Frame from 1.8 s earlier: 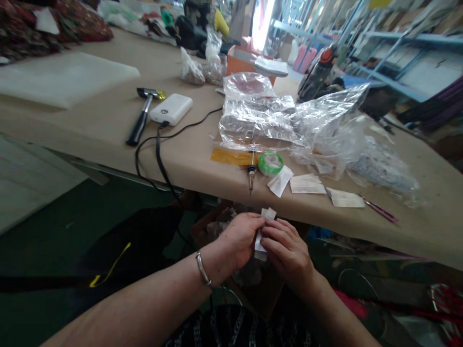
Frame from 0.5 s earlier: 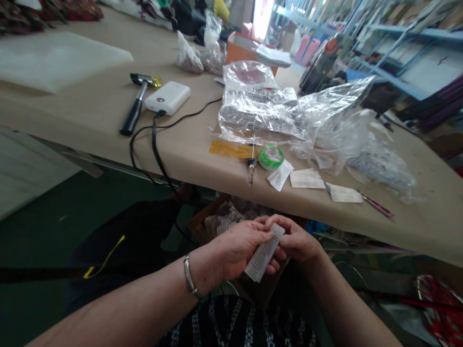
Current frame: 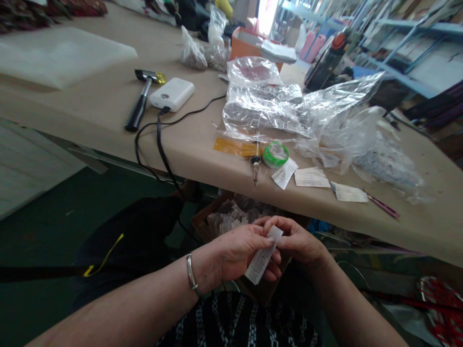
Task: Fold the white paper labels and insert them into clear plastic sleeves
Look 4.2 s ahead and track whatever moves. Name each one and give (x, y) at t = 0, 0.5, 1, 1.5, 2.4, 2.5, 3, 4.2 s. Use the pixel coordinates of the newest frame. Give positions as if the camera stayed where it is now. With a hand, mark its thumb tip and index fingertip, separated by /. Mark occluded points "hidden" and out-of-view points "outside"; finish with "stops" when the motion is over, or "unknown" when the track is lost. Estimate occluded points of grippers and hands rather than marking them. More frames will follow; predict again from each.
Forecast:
white paper label set: (264, 254) (254, 241) (251, 239) (247, 228) (252, 193) (252, 193) (253, 190) hidden
left hand: (282, 242)/(282, 247) (269, 228)/(269, 235) (267, 225)/(267, 231) (262, 214)/(261, 228) (251, 188)/(254, 196) (251, 187)/(254, 196) (250, 185)/(254, 194) (281, 202)/(285, 205)
right hand: (277, 243)/(267, 231) (268, 228)/(264, 213) (264, 223)/(261, 208) (258, 211)/(260, 216) (259, 192)/(257, 194) (259, 191)/(257, 194) (258, 187)/(257, 191) (283, 226)/(275, 223)

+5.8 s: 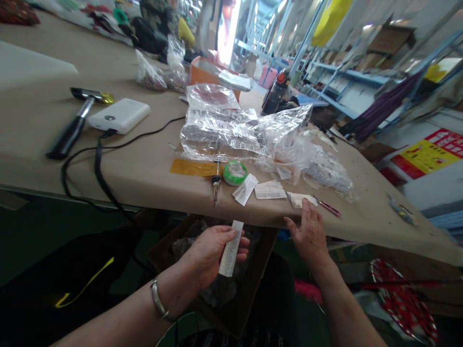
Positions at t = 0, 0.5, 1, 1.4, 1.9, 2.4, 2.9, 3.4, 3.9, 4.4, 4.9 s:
white paper label set: (231, 249) (233, 251) (224, 246) (224, 251) (231, 270) (226, 262) (219, 260) (211, 260) (209, 258) stops
left hand: (240, 232)/(243, 234) (242, 234)/(246, 236) (233, 235)/(233, 235) (234, 234)/(236, 237) (245, 249)/(252, 254) (239, 243)/(242, 251) (230, 242)/(234, 247) (224, 237)/(227, 247) (225, 243)/(223, 253) (227, 244)/(226, 255) (223, 240)/(219, 254)
right hand: (284, 220)/(295, 203) (289, 229)/(284, 223) (228, 264)/(218, 263) (231, 267)/(223, 256) (243, 262)/(233, 244) (235, 247)/(233, 227) (229, 243)/(225, 228) (223, 236)/(223, 237) (221, 238)/(218, 223) (219, 241)/(216, 223) (217, 232)/(221, 238)

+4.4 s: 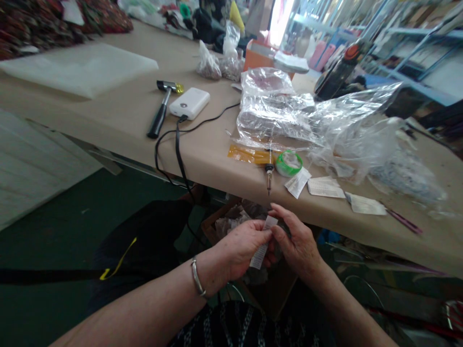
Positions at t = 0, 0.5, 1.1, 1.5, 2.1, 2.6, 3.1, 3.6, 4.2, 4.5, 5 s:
white paper label set: (263, 242) (262, 239) (266, 203) (267, 200) (267, 198) hidden hidden hidden hidden hidden hidden
white paper label set: hidden hidden hidden hidden hidden hidden hidden (300, 208) (281, 230) (286, 233) (290, 230)
left hand: (283, 230)/(280, 240) (280, 226)/(275, 238) (266, 201)/(270, 207) (266, 196)/(269, 204) (265, 194)/(268, 203) (253, 205)/(255, 201) (261, 215)/(266, 220) (296, 212)/(299, 219) (294, 217)/(294, 222) (295, 218)/(301, 223) (300, 219)/(303, 223)
right hand: (273, 226)/(269, 208) (272, 217)/(274, 223) (271, 202)/(270, 206) (272, 200)/(271, 202) (272, 198)/(271, 201) (294, 177)/(290, 167) (297, 202)/(297, 192) (304, 223)/(296, 221) (319, 208)/(316, 195) (330, 214)/(323, 209) (293, 246)/(285, 244)

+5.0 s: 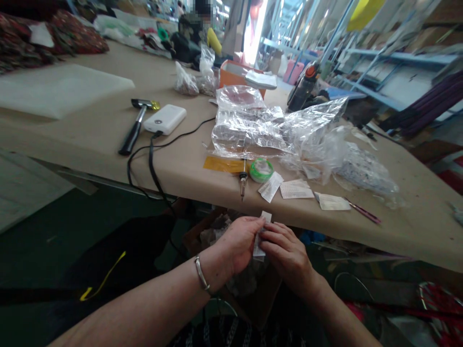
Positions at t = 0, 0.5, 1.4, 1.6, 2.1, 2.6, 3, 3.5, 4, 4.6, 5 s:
white paper label set: (262, 234) (261, 239) (250, 235) (250, 237) (253, 249) (254, 257) (248, 249) (244, 246) (240, 244) (238, 216) (240, 208)
left hand: (271, 222)/(272, 226) (268, 224)/(272, 228) (259, 225)/(258, 226) (258, 223)/(258, 226) (263, 230)/(270, 237) (269, 240)/(273, 248) (261, 231)/(262, 241) (254, 231)/(257, 237) (250, 227)/(253, 236) (242, 214)/(248, 222) (238, 205)/(242, 211)
right hand: (265, 250)/(257, 248) (323, 222)/(325, 209) (255, 252)/(246, 250) (256, 253)/(245, 252) (269, 238)/(265, 218) (268, 248)/(259, 237) (261, 234)/(258, 214) (253, 231)/(248, 219) (250, 224)/(252, 229) (243, 213)/(244, 216) (245, 207)/(244, 210)

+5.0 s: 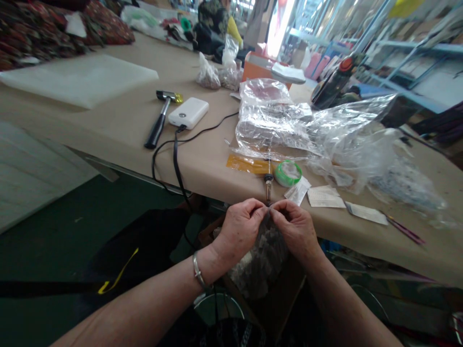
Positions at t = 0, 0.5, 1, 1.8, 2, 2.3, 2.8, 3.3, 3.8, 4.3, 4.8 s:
white paper label set: hidden hidden hidden (290, 236) (284, 239) (284, 242) (292, 244) (288, 247) (287, 249) (286, 245) (284, 245)
left hand: (266, 209)/(270, 216) (266, 206)/(269, 215) (260, 214)/(264, 215) (301, 223)/(302, 229) (298, 227)/(299, 231) (297, 227)/(298, 232) (305, 235)/(305, 237) (302, 234)/(304, 235) (299, 234)/(302, 239) (298, 237)/(301, 240) (294, 231)/(296, 237)
right hand: (272, 212)/(271, 215) (273, 209)/(272, 212) (294, 219)/(292, 214) (298, 253)/(289, 248) (313, 229)/(315, 209) (323, 220)/(317, 211) (297, 260)/(288, 259) (327, 244)/(335, 222) (365, 236)/(358, 228) (291, 263)/(282, 261) (289, 264)/(279, 261)

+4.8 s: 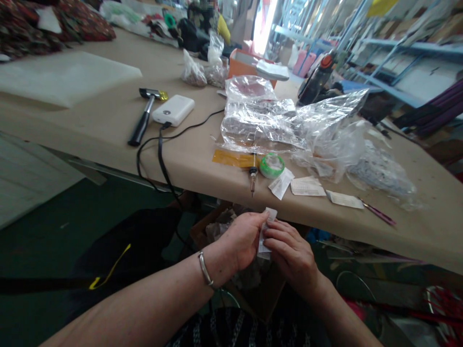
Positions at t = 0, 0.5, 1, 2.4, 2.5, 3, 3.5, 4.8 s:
white paper label set: (266, 231) (271, 250) (264, 248) (248, 236) (249, 237) (254, 248) (248, 237) (250, 203)
left hand: (275, 218)/(276, 223) (284, 232)/(290, 243) (281, 232)/(281, 241) (263, 222)/(262, 234) (264, 223)/(263, 234) (271, 234)/(268, 246) (265, 225)/(262, 233) (249, 199)/(253, 208)
right hand: (271, 248)/(261, 246) (287, 243)/(275, 218) (274, 239)/(265, 220) (258, 219)/(259, 217) (259, 223)/(255, 211) (264, 236)/(256, 229) (263, 227)/(260, 209) (256, 202)/(255, 205)

